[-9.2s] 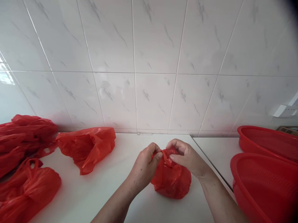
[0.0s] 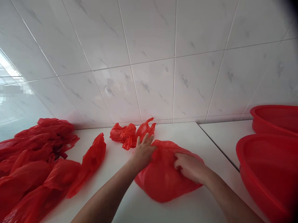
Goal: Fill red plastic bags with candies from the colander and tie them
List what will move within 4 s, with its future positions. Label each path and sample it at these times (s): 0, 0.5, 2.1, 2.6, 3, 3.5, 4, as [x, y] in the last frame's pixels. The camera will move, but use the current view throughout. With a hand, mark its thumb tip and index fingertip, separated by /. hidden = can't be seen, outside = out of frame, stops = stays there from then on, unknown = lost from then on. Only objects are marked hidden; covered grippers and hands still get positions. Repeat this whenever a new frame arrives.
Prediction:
red plastic bag: [165, 172] [167, 163] [174, 158] [161, 162] [167, 175] [169, 167] [170, 164]
left hand: [150, 157]/[156, 152] [148, 153]/[152, 150] [147, 155]/[146, 159] [134, 142]/[132, 140] [161, 161]/[167, 162] [156, 157]/[163, 157] [154, 154]/[156, 153]

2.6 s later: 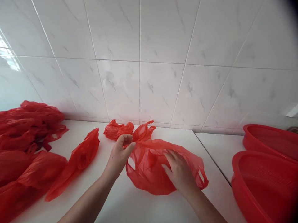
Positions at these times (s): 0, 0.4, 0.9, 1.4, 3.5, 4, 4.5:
red plastic bag: [158, 167] [163, 182] [165, 173] [166, 169] [162, 165] [161, 165] [165, 168]
left hand: [134, 143]/[133, 140] [159, 166]/[166, 168] [153, 161]/[160, 162] [151, 157]/[153, 157] [143, 170]/[152, 168] [145, 172]/[151, 169] [148, 173]/[154, 173]

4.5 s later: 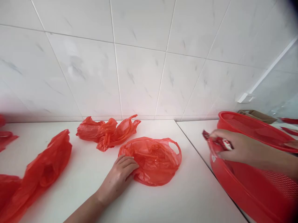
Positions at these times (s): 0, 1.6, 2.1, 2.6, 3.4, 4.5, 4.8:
red plastic bag: [151, 161] [148, 160] [147, 165] [148, 163] [158, 152] [163, 158] [164, 155]
red wrapped candies: hidden [230, 148] [149, 163] [152, 163] hidden hidden hidden
left hand: [134, 170]/[140, 169] [137, 172]/[141, 168] [132, 172]/[141, 173] [122, 169]/[126, 154] [119, 130]/[118, 127] [152, 122]/[166, 115] [155, 125]/[162, 118]

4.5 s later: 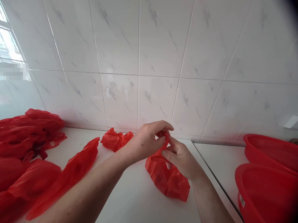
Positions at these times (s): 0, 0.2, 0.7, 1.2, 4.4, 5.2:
red plastic bag: [168, 175] [169, 172] [168, 170] [167, 175] [153, 142] [153, 142]
red plastic bag: [72, 172] [72, 172] [72, 172] [72, 172] [134, 193] [151, 160]
left hand: [160, 138]/[173, 133] [163, 141]/[169, 135] [159, 142]/[161, 145] [162, 146]/[160, 149] [133, 182]/[135, 183] [150, 153]/[146, 147]
right hand: [162, 147]/[160, 142] [168, 136]/[170, 149] [172, 143]/[163, 142] [166, 145]/[163, 144] [178, 152]/[176, 152] [156, 159]/[159, 149]

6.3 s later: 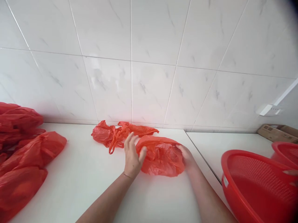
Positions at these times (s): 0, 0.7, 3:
red plastic bag: [161, 157] [156, 159] [152, 169]
left hand: [146, 147]/[139, 137] [153, 163]/[154, 158] [152, 163]/[160, 161]
right hand: [176, 145]/[172, 146] [163, 157]/[158, 156] [163, 165]/[161, 149]

